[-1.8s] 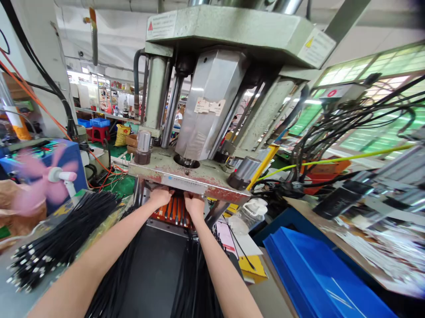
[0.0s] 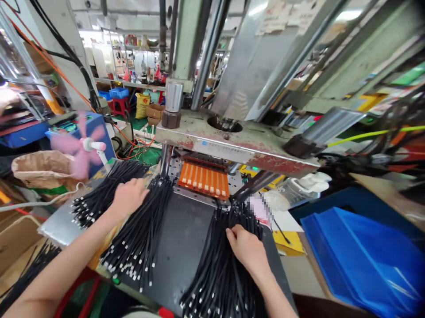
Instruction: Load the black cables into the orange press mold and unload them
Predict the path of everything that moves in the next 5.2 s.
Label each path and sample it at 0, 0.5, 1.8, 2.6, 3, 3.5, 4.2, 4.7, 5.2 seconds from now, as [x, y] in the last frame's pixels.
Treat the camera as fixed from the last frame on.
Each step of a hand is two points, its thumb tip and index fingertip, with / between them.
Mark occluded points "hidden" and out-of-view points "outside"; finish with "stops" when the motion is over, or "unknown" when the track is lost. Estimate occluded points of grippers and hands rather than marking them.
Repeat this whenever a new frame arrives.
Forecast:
black cable: hidden [163, 215] [207, 154] [186, 169] [195, 164] stops
black cable: hidden [238, 238] [214, 153] [192, 170] [203, 164] stops
black cable: hidden hidden hidden hidden [164, 197] [255, 177] [251, 156] [206, 159] [199, 172]
black cable: hidden hidden hidden hidden hidden [278, 192] hidden [214, 161] [207, 173]
left hand: [146, 189]/[141, 184] [169, 182]/[167, 185] [183, 184]/[189, 182] [197, 157]/[197, 156] [166, 180]/[164, 182] [206, 184]/[206, 190] [232, 156]/[236, 163] [191, 194]/[201, 185] [207, 159]/[205, 160]
right hand: [228, 228]/[230, 234] [226, 229]/[221, 227] [189, 165]/[190, 170] [194, 172]/[197, 172] [235, 221]/[237, 229] [219, 203]/[215, 211] [199, 184]/[201, 190] [199, 167]/[197, 168] [199, 171]/[200, 173]

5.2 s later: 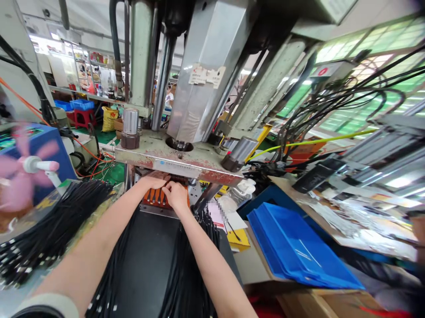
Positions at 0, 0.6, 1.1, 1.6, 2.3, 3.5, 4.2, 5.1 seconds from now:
black cable: hidden hidden [127, 226] [157, 209] [183, 188] [176, 193] [176, 193] hidden
black cable: hidden hidden [194, 244] [168, 222] [187, 191] [180, 195] [180, 195] hidden
black cable: hidden hidden hidden hidden hidden hidden [146, 198] [193, 192]
black cable: hidden hidden hidden hidden hidden [195, 229] [184, 237] [196, 196]
left hand: [170, 177]/[169, 177] [125, 200]/[123, 203] [132, 203]/[130, 206] [163, 206]/[163, 213] [183, 187]/[187, 181] [158, 187]/[159, 183] [148, 196]/[146, 201] [202, 188]/[203, 185]
right hand: [164, 189]/[165, 191] [198, 235]/[199, 244] [194, 230]/[194, 236] [169, 231]/[164, 235] [173, 192]/[176, 198] [193, 209]/[195, 215] [184, 228]/[180, 228] [187, 194]/[188, 202]

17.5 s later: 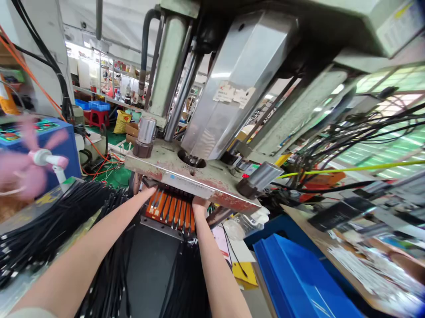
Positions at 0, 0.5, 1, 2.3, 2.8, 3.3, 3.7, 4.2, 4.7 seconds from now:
bunch of molded black cables: hidden [176, 210] [180, 215] [43, 252] [55, 221] hidden hidden hidden hidden
black cable: hidden hidden hidden hidden hidden hidden [130, 222] [174, 237] [161, 200]
black cable: hidden hidden hidden hidden hidden hidden [194, 280] [182, 242] [165, 202]

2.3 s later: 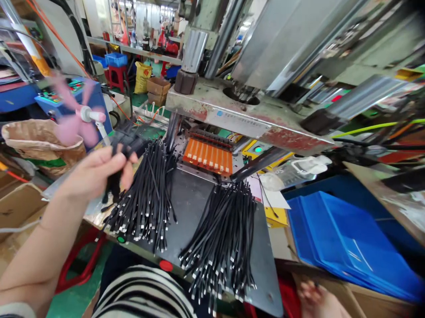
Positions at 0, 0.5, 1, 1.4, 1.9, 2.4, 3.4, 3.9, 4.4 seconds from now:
bunch of molded black cables: [120, 163] [111, 160] hidden hidden hidden hidden hidden hidden hidden
black cable: hidden hidden hidden [179, 150] [228, 155] [205, 136] [191, 151] [190, 148] [189, 152]
black cable: hidden hidden hidden [236, 200] [233, 163] [208, 138] [197, 153] [196, 146] [195, 149]
left hand: [127, 155]/[138, 159] [122, 159]/[111, 153] [145, 158]/[143, 163] [188, 144]/[184, 148] [240, 152]/[232, 162] [221, 118]/[215, 126] [203, 145]/[205, 141] unknown
right hand: [309, 274]/[306, 275] [258, 223]/[260, 232] [232, 203]/[235, 206] [240, 195]/[233, 201] [234, 162]/[225, 170] [188, 159]/[192, 168] [206, 140]/[203, 141] [191, 159]/[189, 151] [190, 157]/[191, 149]

